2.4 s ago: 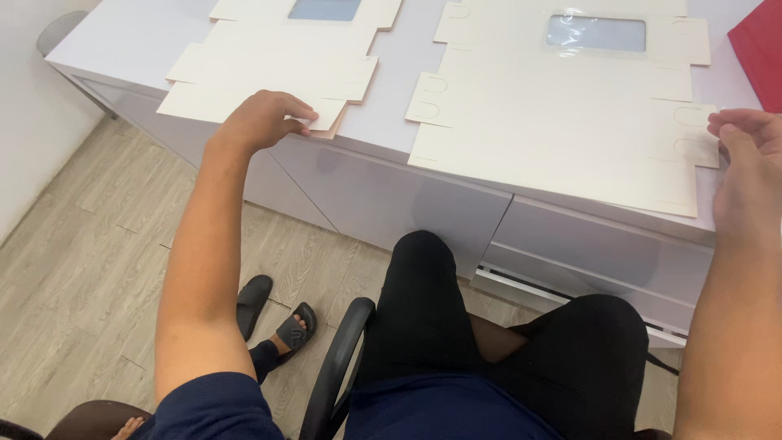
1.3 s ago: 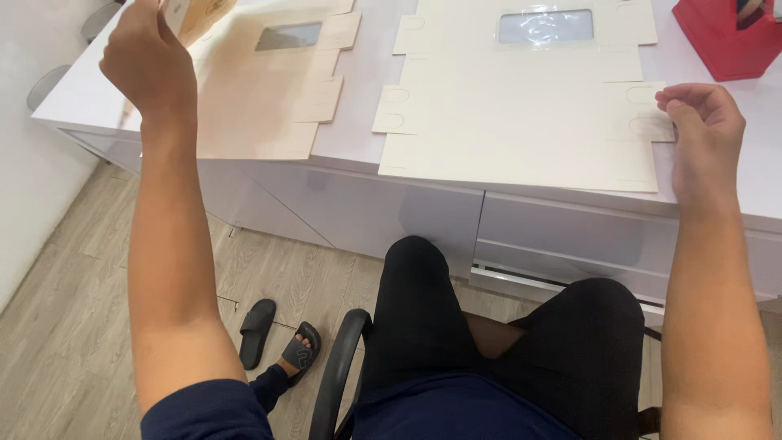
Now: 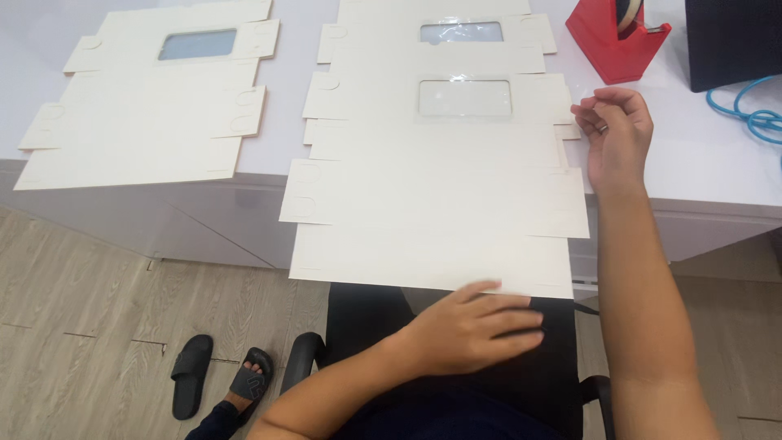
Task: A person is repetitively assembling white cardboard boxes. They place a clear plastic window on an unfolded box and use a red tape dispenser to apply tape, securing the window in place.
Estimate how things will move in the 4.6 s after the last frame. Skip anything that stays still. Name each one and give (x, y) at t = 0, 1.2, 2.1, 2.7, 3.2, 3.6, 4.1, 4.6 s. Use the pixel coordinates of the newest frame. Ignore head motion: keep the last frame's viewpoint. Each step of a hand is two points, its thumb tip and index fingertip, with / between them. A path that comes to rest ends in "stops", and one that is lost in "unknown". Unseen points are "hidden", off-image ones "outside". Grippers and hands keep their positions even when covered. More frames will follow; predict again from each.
strip of clear tape: hidden hidden (665, 41) (648, 65) (548, 184) (442, 367) (461, 387) (452, 390)
left hand: (514, 337)/(534, 333) (419, 344)/(429, 338) (420, 347)/(429, 343) (419, 346)/(428, 342) (432, 357)/(447, 353) (448, 392)/(459, 354) (443, 396)/(459, 387) (426, 397)/(428, 393)
right hand: (597, 108)/(600, 96) (643, 12)/(648, 14) (673, 49)/(703, 57) (643, 69)/(678, 74) (561, 165)/(604, 178) (449, 376)/(485, 382) (475, 385)/(515, 402) (480, 396)/(473, 394)

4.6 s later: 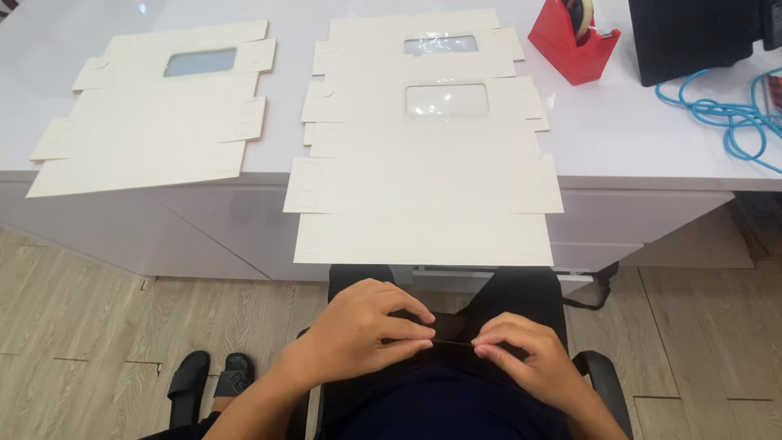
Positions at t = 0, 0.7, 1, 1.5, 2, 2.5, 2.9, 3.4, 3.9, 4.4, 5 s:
strip of clear tape: (452, 342) (419, 236) (456, 193) (522, 116) (513, 91) (511, 50) (508, 73) (506, 84) (502, 89) (501, 92) (502, 82)
left hand: (430, 343)/(432, 340) (420, 213)/(400, 212) (446, 164)/(432, 158) (519, 87)/(504, 90) (509, 61)/(506, 67) (499, 16)/(508, 53) (505, 52)/(502, 60) (502, 63)/(502, 65) (500, 70)/(500, 71) (495, 74)/(497, 72) (499, 57)/(497, 57)
right hand: (478, 350)/(471, 350) (495, 245)/(485, 195) (463, 198)/(453, 159) (520, 124)/(521, 134) (511, 101)/(517, 108) (516, 65)/(523, 67) (509, 81)/(512, 85) (511, 105)/(514, 105) (502, 110)/(515, 102) (500, 114)/(516, 108) (503, 108)/(509, 113)

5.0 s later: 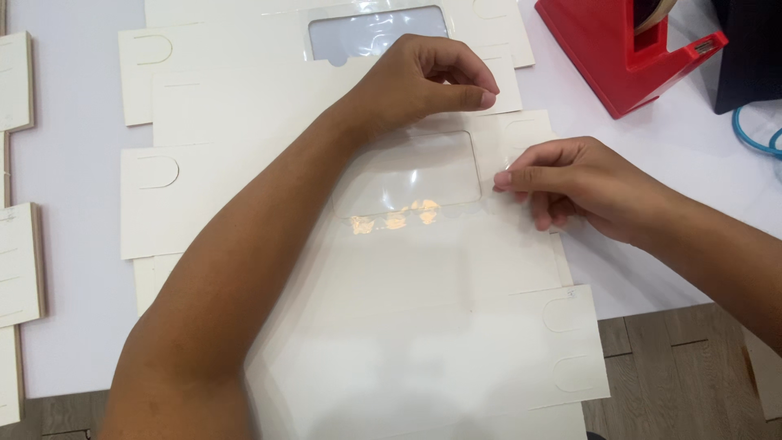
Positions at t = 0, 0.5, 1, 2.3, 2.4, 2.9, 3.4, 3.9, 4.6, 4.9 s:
strip of clear tape: (496, 144) (502, 151) (498, 139) (490, 161) (490, 161) (487, 162) stops
left hand: (493, 102)/(490, 99) (490, 113)/(487, 116) (486, 101)/(495, 57) (479, 121)/(498, 82) (478, 121)/(496, 81) (480, 125)/(490, 88) stops
right hand: (495, 183)/(505, 193) (503, 190)/(507, 200) (511, 168)/(539, 159) (491, 194)/(522, 195) (489, 193)/(522, 194) (485, 195)/(522, 195) stops

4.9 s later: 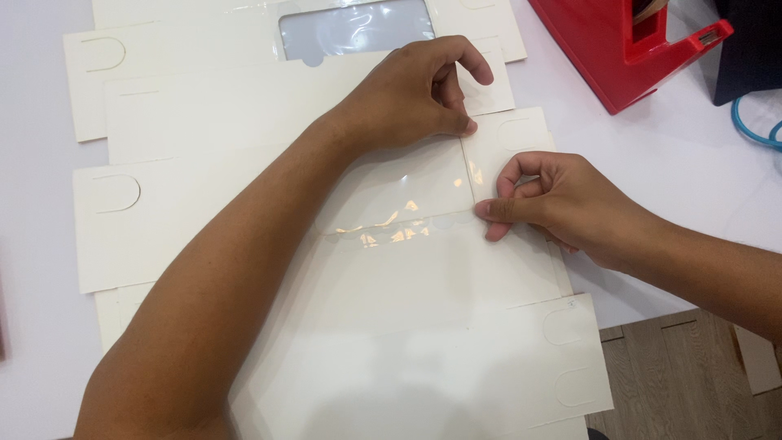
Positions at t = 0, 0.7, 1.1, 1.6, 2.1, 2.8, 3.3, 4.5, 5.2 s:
left hand: (468, 132)/(482, 91) (468, 131)/(481, 92) (467, 132)/(482, 96) (468, 131)/(483, 96) (465, 133)/(476, 91) (459, 130)/(478, 80) (426, 105)/(491, 66) (458, 100)/(492, 63) (458, 87)/(479, 84)
right hand: (475, 205)/(512, 201) (472, 204)/(510, 202) (473, 205)/(509, 203) (472, 205)/(510, 203) (471, 206)/(510, 203) (474, 214)/(544, 198) (497, 216)/(556, 217) (504, 238)/(478, 185) (646, 245)/(646, 199)

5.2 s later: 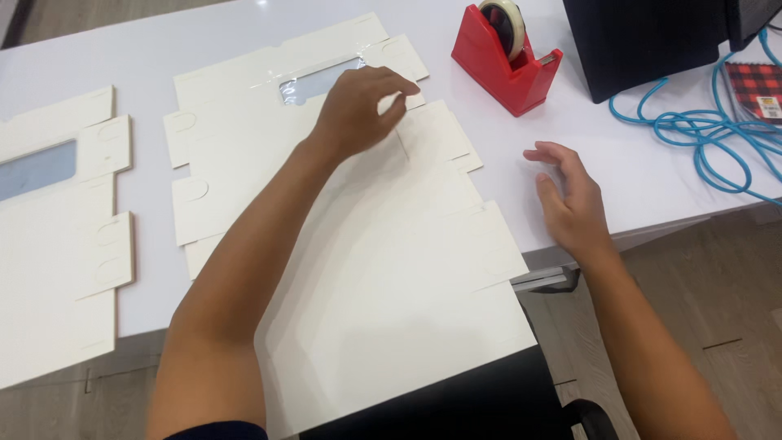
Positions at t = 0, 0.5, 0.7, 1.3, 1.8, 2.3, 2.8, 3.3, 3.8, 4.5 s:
strip of clear tape: hidden hidden hidden hidden hidden hidden (582, 70) (586, 118) (549, 58) (579, 81)
left hand: (401, 101)/(414, 98) (417, 158)/(416, 132) (290, 150)/(284, 128) (295, 184)/(282, 155) (274, 176)/(276, 176) (275, 179)/(276, 170) (271, 180)/(274, 172) (497, 105)/(502, 99) (562, 66)/(558, 75) (581, 76)/(574, 71)
right hand: (543, 178)/(536, 150) (529, 185)/(519, 171) (553, 158)/(548, 135) (539, 31)/(540, 45) (529, 49)/(533, 47) (540, 33)/(546, 31) (604, 63)/(606, 79) (598, 102)/(601, 110) (590, 124)/(613, 101) (575, 126)/(591, 100)

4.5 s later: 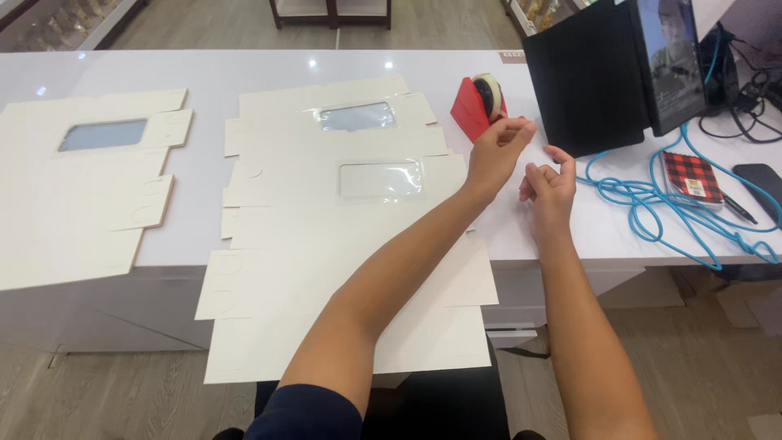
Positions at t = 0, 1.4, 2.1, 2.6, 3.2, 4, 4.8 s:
strip of clear tape: (532, 132) outside (371, 434) (392, 414) (375, 418) (365, 429) (372, 424)
left hand: (531, 127)/(529, 126) outside/(338, 434) (348, 435)/(346, 438) (373, 408)/(373, 411) (357, 415)/(359, 414) (349, 432)/(348, 437) (361, 424)/(352, 396)
right hand: (530, 167)/(543, 150) outside (392, 439)/(392, 438) (402, 425)/(402, 426) (383, 425)/(385, 427) (377, 429)/(377, 436) (379, 435)/outside

